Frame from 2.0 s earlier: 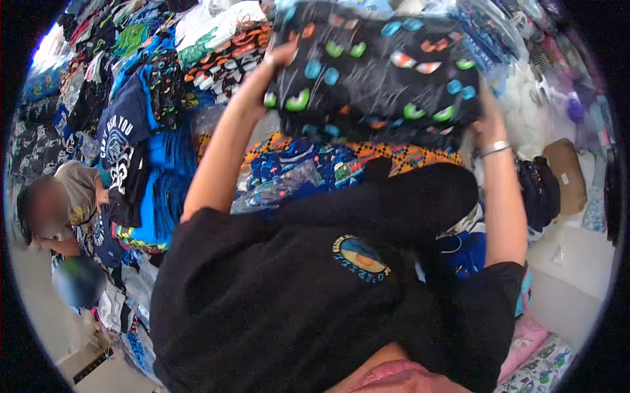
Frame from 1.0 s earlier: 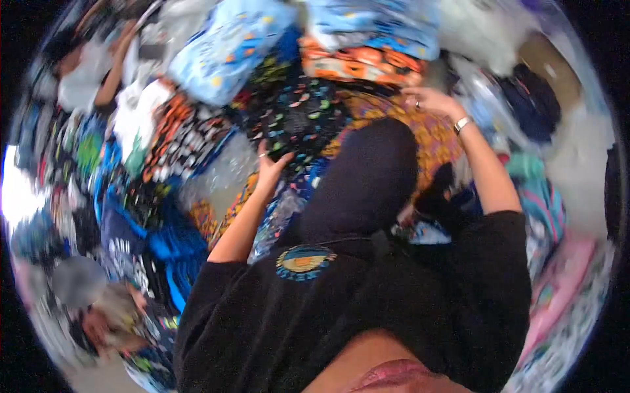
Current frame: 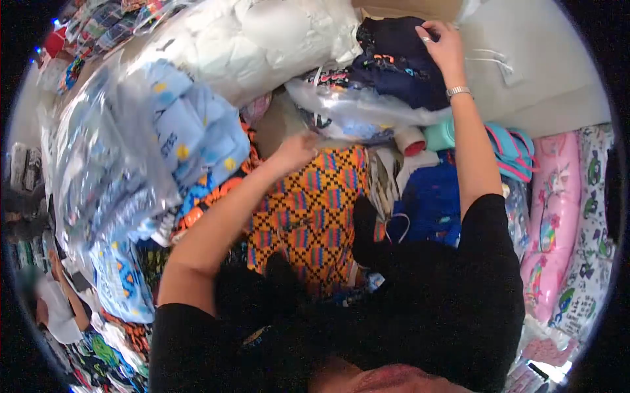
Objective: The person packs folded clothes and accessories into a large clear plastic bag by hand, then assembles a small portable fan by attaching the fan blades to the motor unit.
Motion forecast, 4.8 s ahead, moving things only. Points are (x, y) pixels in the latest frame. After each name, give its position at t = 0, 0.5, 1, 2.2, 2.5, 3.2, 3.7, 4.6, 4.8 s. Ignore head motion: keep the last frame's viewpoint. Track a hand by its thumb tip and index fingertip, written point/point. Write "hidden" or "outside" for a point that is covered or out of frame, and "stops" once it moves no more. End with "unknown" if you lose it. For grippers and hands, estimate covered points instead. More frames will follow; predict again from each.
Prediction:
brown cardboard box: (408, 10) (408, 10) (408, 10) (418, 12) outside outside outside hidden hidden
large clear plastic bag of clothes: (364, 106) (358, 110) (368, 115) (384, 95) (384, 95) (384, 95) (384, 95) (388, 90) (392, 88)
folded black garment: (399, 61) (392, 72) (390, 84) (412, 98) (412, 94) (414, 91) (415, 88) (416, 97) (413, 102)
left hand: (320, 151)/(316, 139) (309, 91)/(296, 96) (307, 95)/(313, 98) (414, 80)/(398, 61) (412, 79)/(398, 59) (411, 77)/(398, 56) (409, 76)/(399, 55) (408, 94)/(399, 74) (407, 104)/(399, 82)
right hand: (419, 27)/(427, 25) (378, 60)/(388, 41) (368, 89)/(382, 64) (425, 47)/(423, 24) (433, 3)/outside (430, 1)/outside unknown

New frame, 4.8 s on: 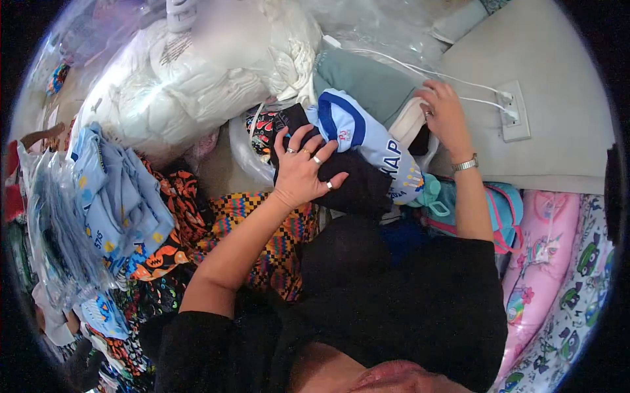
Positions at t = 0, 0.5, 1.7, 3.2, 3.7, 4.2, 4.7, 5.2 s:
large clear plastic bag of clothes: (335, 142) (335, 142) (340, 138) (340, 138) (340, 138) (340, 138) (346, 139) (359, 141)
folded black garment: (346, 179) (348, 185) (347, 197) (293, 187) (357, 160) (358, 161) (358, 166) (351, 107)
light blue lettered shirt: (372, 138) (367, 142) (376, 170) (369, 196) (379, 106) (399, 127) (374, 93) (374, 93)
gray-green garment: (364, 81) (364, 81) (359, 121) (350, 150) (365, 81) (382, 88) (375, 73) (375, 73)
white power cord with inline switch: (332, 41) (332, 41) (332, 41) (332, 41) (349, 43) (330, 67) stops
left hand: (344, 175)/(335, 145) (342, 181)/(334, 151) (352, 190)/(341, 131) (340, 211)/(332, 172) (364, 118)/(349, 77) (364, 120)/(347, 77) (343, 182)/(379, 154) (351, 115)/(369, 79)
right hand: (425, 105)/(420, 95) (437, 87)/(437, 86) (353, 83)/(351, 81) (321, 77)/(326, 76) (353, 53)/(342, 29) (439, 181)/(448, 174) (416, 156)/(421, 148) (463, 95)/(456, 96)

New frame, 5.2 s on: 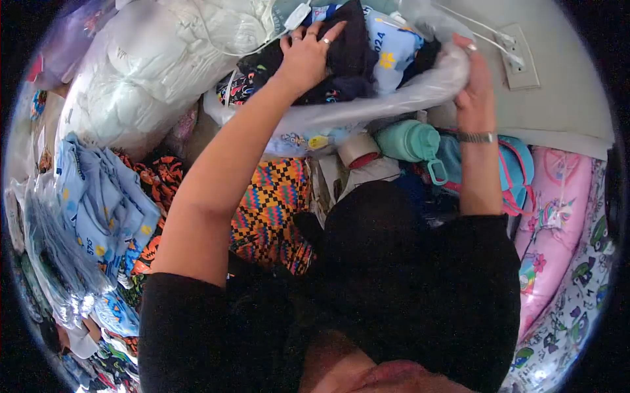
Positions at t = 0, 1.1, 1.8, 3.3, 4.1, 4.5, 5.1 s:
brown cardboard box: hidden outside (504, 120) (524, 219) stops
large clear plastic bag of clothes: (340, 93) (329, 95) (329, 108) (340, 92) (337, 73) (333, 72) (337, 77)
folded black garment: (330, 59) (312, 64) stops
roll of packing tape: (358, 149) (358, 149) (358, 149) (358, 149) (358, 149) (352, 166) (324, 78)
large wrapped bundle of white fabric: (162, 69) (162, 69) (162, 69) (162, 69) (162, 69) (162, 69) (146, 71)
left hand: (330, 67)/(344, 26) (324, 97)/(319, 85) (282, 154)/(276, 123) (268, 132)/(257, 117) (261, 141)/(225, 114) (250, 144)/(214, 125) (180, 104)/(157, 99)
right hand: (457, 35)/(450, 37) outside (600, 176)/(592, 156) (372, 119)/(366, 113) (362, 137)/(361, 130) (353, 160)/(344, 151) (290, 53)/(271, 27)

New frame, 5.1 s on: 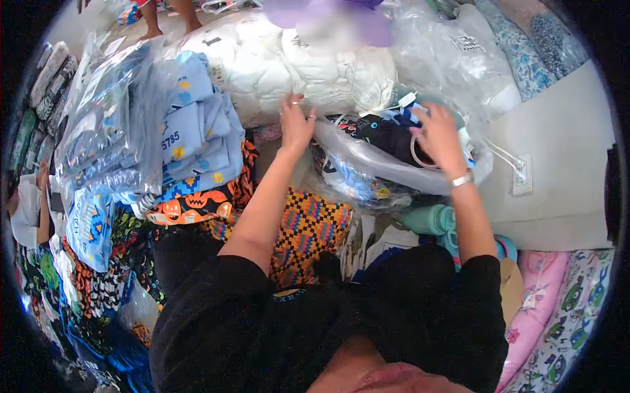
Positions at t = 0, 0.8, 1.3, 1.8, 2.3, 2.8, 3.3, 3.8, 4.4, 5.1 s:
large clear plastic bag of clothes: (399, 162) (399, 162) (399, 162) (400, 158) (392, 169) (393, 173) (395, 175) (390, 181) (389, 188) (391, 167)
gray-green garment: (431, 113) (431, 113) (431, 113) (431, 113) (431, 113) (431, 113) (420, 126) (428, 130) (441, 138) (441, 138)
roll of packing tape: (427, 149) (427, 216) stops
large wrapped bundle of white fabric: (290, 71) (287, 62) (286, 55) (289, 59) stops
left hand: (315, 112)/(299, 96) (300, 100)/(255, 80) (313, 79)/(272, 57) (314, 104)/(302, 116) (321, 110)/(323, 105) (356, 116)/(343, 120) (377, 111)/(373, 106) (374, 162)/(387, 158) (357, 230)/(394, 208) (373, 126)/(374, 121)
right hand: (417, 128)/(417, 109) (315, 94)/(325, 97) (329, 68)/(334, 74) (334, 147)/(333, 145) (362, 224)/(355, 199) (419, 199)/(420, 185) (398, 144)/(409, 141) (434, 124)/(434, 105) (453, 189)/(450, 180) (479, 173)/(496, 153)

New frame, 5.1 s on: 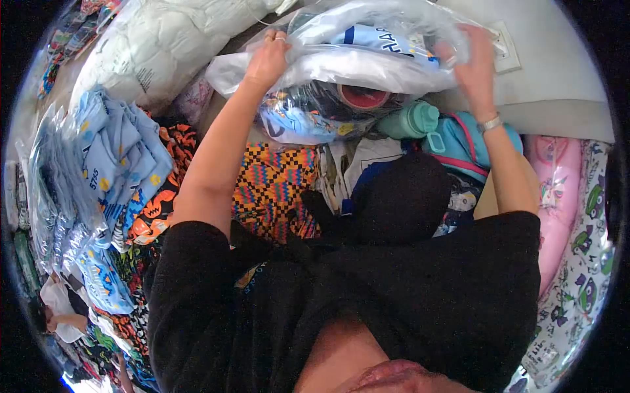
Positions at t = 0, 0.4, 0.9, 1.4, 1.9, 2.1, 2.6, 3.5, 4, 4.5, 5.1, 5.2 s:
large clear plastic bag of clothes: (340, 77) (343, 70) (332, 81) (338, 59) (332, 59) (346, 57) (350, 55) (347, 50) (335, 52) (334, 58) stops
left hand: (283, 45)/(283, 39) (306, 72)/(313, 47) (262, 138)/(252, 144) (299, 92)/(291, 83) (291, 74)/(277, 75) (355, 92)/(331, 63) (365, 28)/outside outside (334, 45)/(313, 19) outside outside outside
right hand: (438, 52)/(452, 22) (389, 49)/(349, 21) (386, 68)/(372, 55) (409, 44)/(397, 34) (365, 37)/(348, 4) (401, 45)/outside (395, 27)/(401, 4) (321, 24)/(335, 4) (332, 11)/(322, 7) (341, 10)/outside stops

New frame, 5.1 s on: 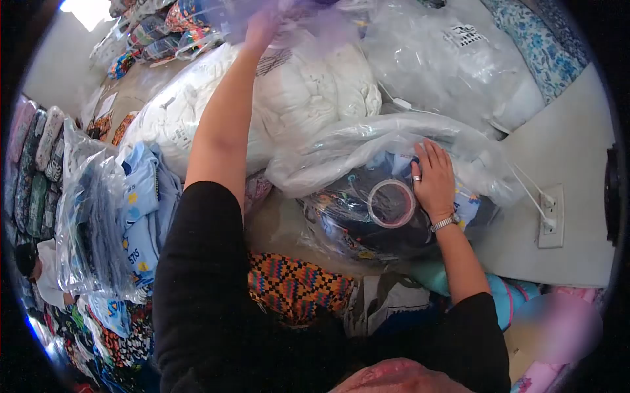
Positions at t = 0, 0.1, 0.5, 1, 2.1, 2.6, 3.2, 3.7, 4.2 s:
small purple portable fan: (315, 10) (310, 3) (188, 11) hidden hidden (530, 174) (450, 168) (440, 173) (457, 136)
white power cord with inline switch: hidden hidden hidden (323, 138) hidden (437, 282) (435, 262) (434, 261) (439, 264)
left hand: (280, 15)/(269, 4) (278, 19)/(273, 8) outside unknown
right hand: (417, 164)/(422, 145) (418, 165)/(423, 145) (421, 167)/(424, 150) (480, 131)/(482, 119) unknown

